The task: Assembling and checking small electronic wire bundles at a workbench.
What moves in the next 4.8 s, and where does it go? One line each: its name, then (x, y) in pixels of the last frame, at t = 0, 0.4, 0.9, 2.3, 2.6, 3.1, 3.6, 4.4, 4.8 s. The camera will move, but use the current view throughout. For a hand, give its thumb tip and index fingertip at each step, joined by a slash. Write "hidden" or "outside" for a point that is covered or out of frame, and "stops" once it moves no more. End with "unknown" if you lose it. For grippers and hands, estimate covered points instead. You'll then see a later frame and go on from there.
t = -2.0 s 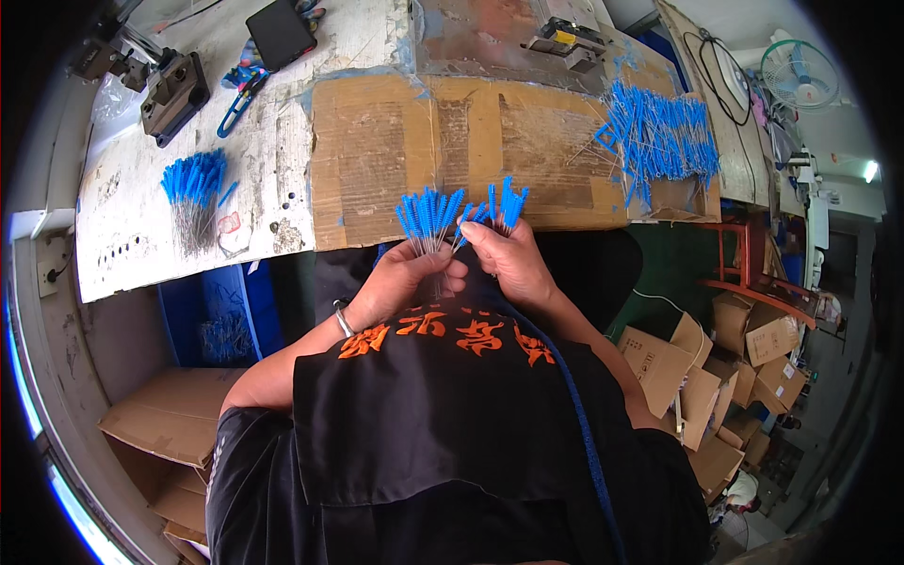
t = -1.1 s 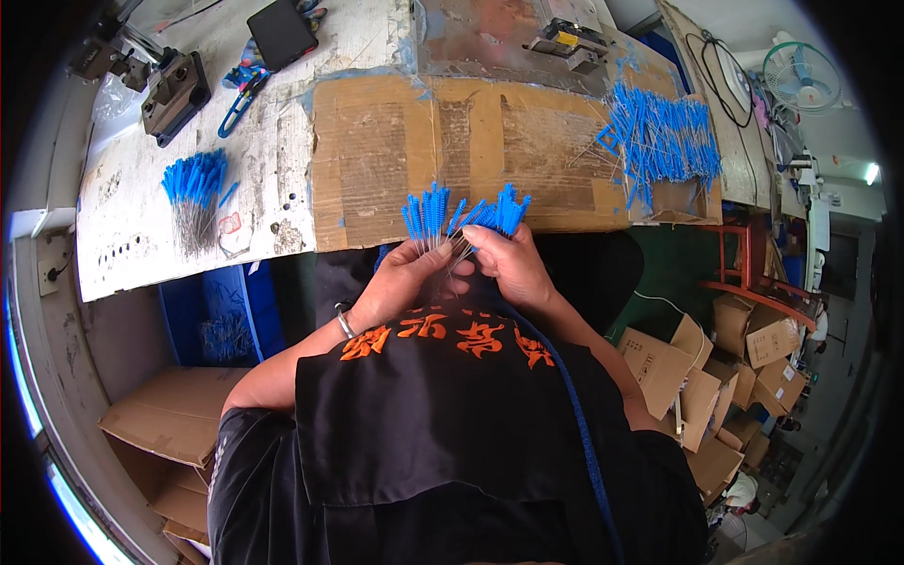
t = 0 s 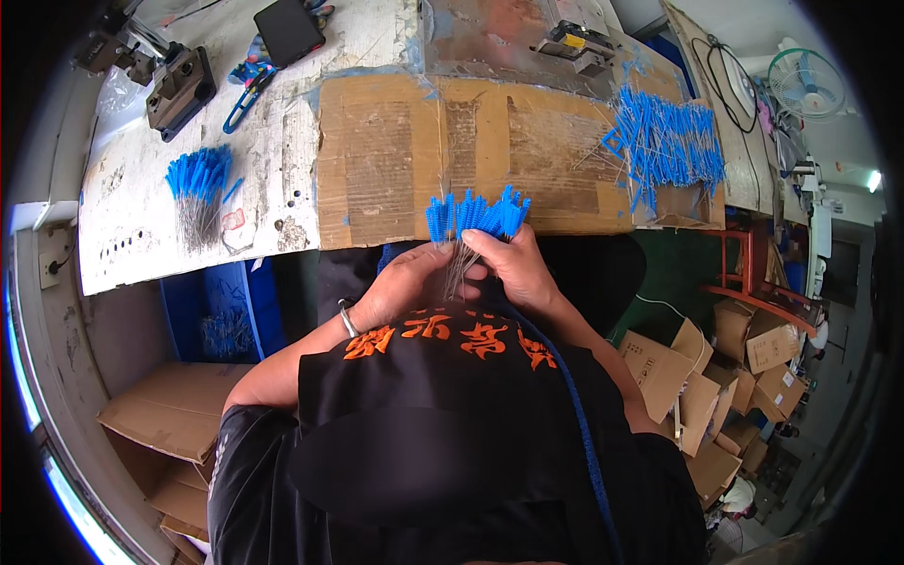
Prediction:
small bundle of blue-tipped wires: (503, 216) (503, 219) (497, 227) (545, 208) (469, 231) (456, 221) (472, 228) (531, 200) (561, 197)
left hand: (447, 241)/(473, 254) (449, 245)/(472, 253) (457, 256)/(475, 267) (458, 262)/(477, 264) (453, 255)/(468, 260) (459, 260)/(462, 256) (462, 264)/(474, 259) (448, 250)/(468, 248) (451, 248)/(467, 251)
right hand: (470, 232)/(464, 235) (475, 236)/(467, 239) (463, 243)/(460, 247) (495, 221)/(501, 208) (450, 235)/(463, 234) (446, 230)/(462, 230) (461, 239)/(467, 239) (496, 212)/(491, 218) (544, 196)/(531, 207)

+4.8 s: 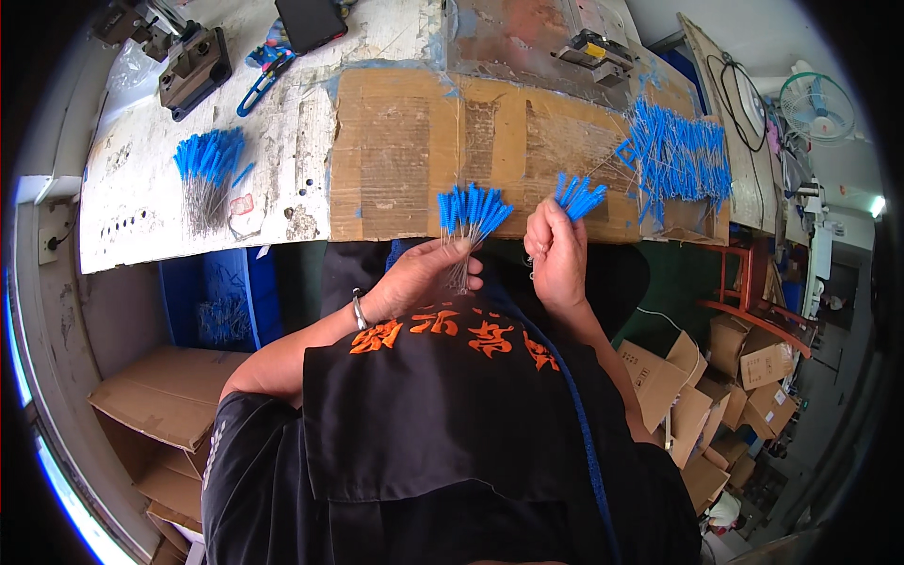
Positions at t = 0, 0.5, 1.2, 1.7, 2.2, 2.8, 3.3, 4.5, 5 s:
large bundle of blue-tipped wires: (469, 226) (465, 228) (459, 226) (450, 224) (453, 226) (457, 235) (453, 229) (443, 231) (438, 228)
small bundle of blue-tipped wires: (573, 203) (553, 234) (515, 226) (511, 223) (508, 226) (498, 225) (500, 223) (507, 219) (503, 215)
left hand: (461, 247)/(476, 251) (457, 249)/(475, 252) (454, 248)/(477, 256) (447, 242)/(480, 253) (452, 253)/(468, 272) (471, 282)/(474, 294) (467, 261)/(479, 265) (460, 258)/(477, 264) (453, 252)/(472, 265)
right hand: (557, 202)/(543, 211) (525, 235)/(508, 233) (481, 242)/(473, 243) (480, 234)/(463, 230) (478, 240)/(466, 240) (464, 250)/(458, 250) (467, 241)/(461, 251) (472, 237)/(477, 251) (469, 239)/(471, 247)

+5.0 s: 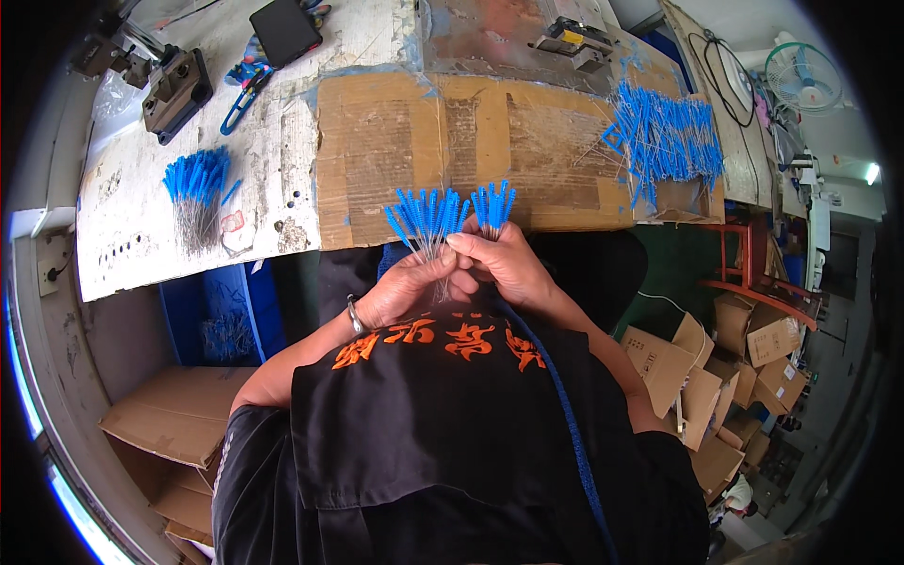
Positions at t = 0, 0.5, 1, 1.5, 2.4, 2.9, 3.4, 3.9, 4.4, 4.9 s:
large bundle of blue-tipped wires: (428, 229) (427, 227) (423, 227) (421, 228) (415, 227) (423, 231) (424, 232) (431, 234) (433, 233) (448, 227)
left hand: (445, 251)/(465, 263) (448, 250)/(464, 257) (444, 249)/(462, 264) (444, 249)/(460, 260) (439, 245)/(466, 251) (441, 247)/(462, 265) (446, 255)/(459, 281) (453, 262)/(465, 279) (460, 265)/(476, 270) (466, 263)/(476, 266)

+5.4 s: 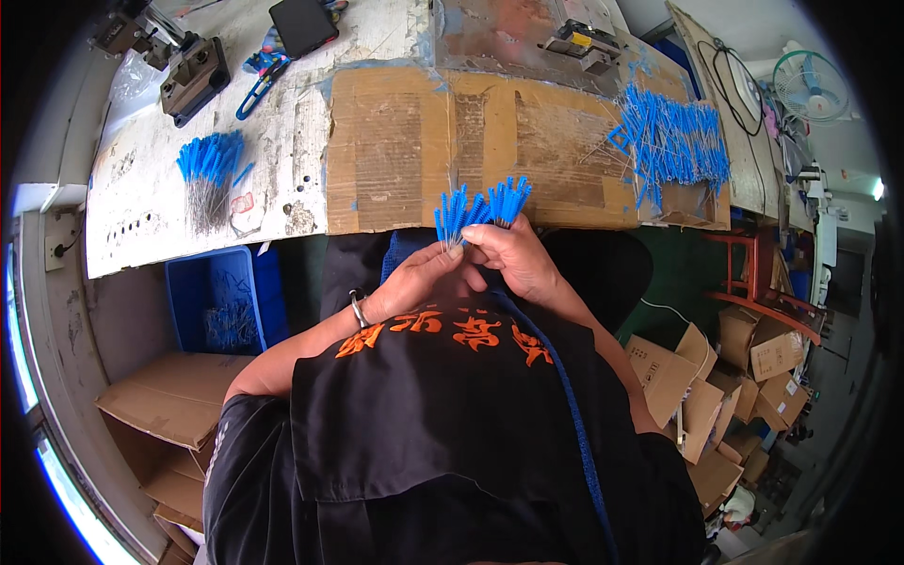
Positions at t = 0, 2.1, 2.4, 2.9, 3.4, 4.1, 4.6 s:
small bundle of blue-tipped wires: (506, 205) (505, 210) (499, 208) (528, 197) (545, 203) (488, 201) (496, 199)
left hand: (456, 247)/(482, 260) (455, 247)/(468, 251) (459, 247)/(468, 252) (465, 252)/(478, 241) (465, 251)/(480, 252) (448, 256)/(438, 272) (464, 243)/(480, 264)
right hand: (471, 227)/(466, 236) (469, 225)/(467, 229) (467, 225)/(464, 229) (488, 207)/(486, 204) (513, 207)/(498, 201) (455, 243)/(443, 223) (455, 228)/(452, 228)

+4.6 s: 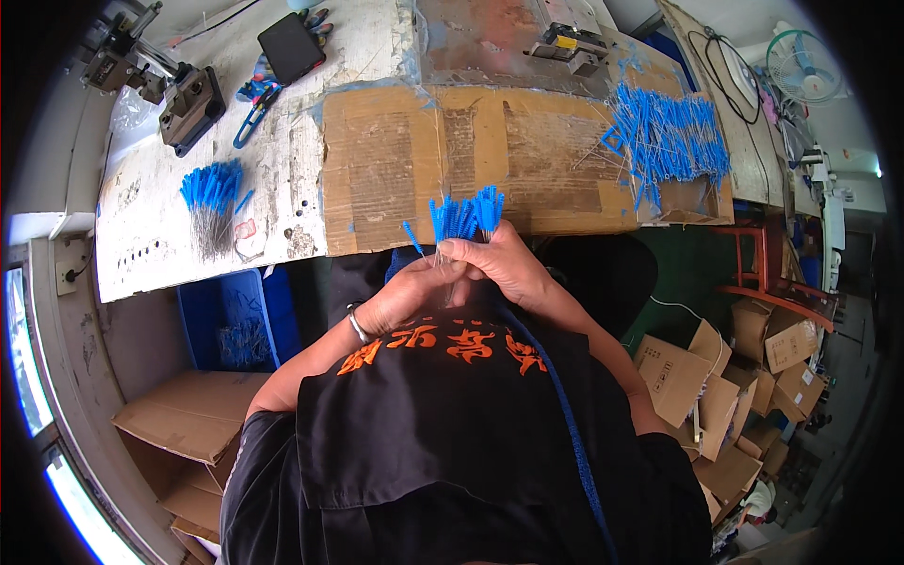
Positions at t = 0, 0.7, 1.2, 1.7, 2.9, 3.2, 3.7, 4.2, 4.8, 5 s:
large bundle of blue-tipped wires: (449, 232) (443, 237) (423, 239) (178, 198) hidden hidden hidden hidden hidden hidden
small bundle of blue-tipped wires: (489, 212) (494, 217) (510, 205) (545, 174) (614, 225) (617, 247) (580, 249) (625, 263) (612, 200) (554, 159)
left hand: (460, 257)/(477, 277) (439, 262)/(464, 277) (422, 267)/(443, 273) (180, 227)/(181, 220) (470, 310)/(475, 296) (480, 296)/(480, 275) (370, 328)/(368, 279) (548, 261)/(545, 251) (587, 235)/(587, 240) (530, 194)/(531, 202)
right hand: (449, 244)/(447, 244) (464, 247)/(459, 253) (474, 240)/(471, 232) (521, 193)/(518, 199) (598, 233)/(582, 234) (605, 254)/(591, 253) (582, 262)/(567, 263) (632, 268)/(607, 262) (599, 190)/(560, 193) (554, 171)/(524, 167)

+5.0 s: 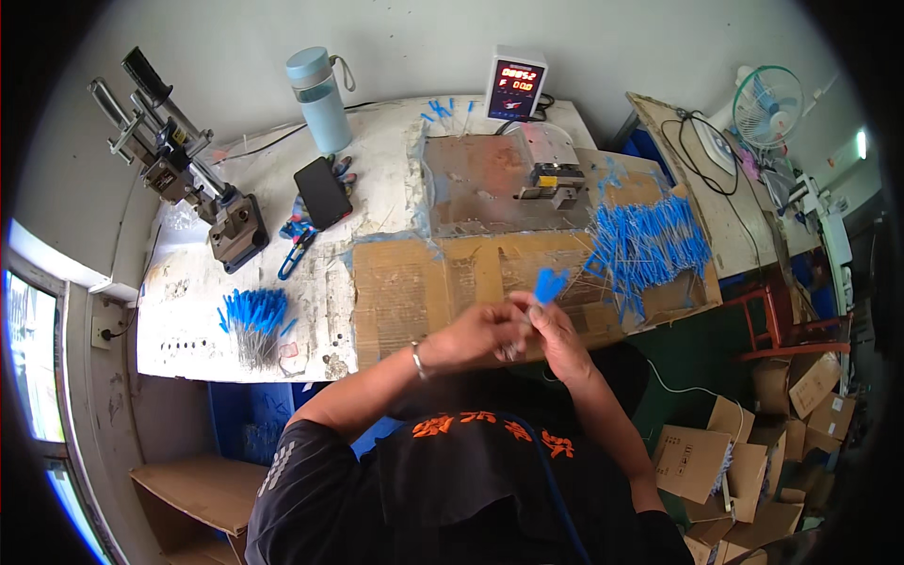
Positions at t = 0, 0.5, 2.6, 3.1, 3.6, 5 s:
small bundle of blue-tipped wires: (545, 290) (412, 146) (452, 110) stops
left hand: (522, 326)/(524, 332) (411, 173)/(410, 180) unknown
right hand: (539, 305)/(517, 303) (541, 314)/(535, 311) (775, 544)/(787, 526) unknown

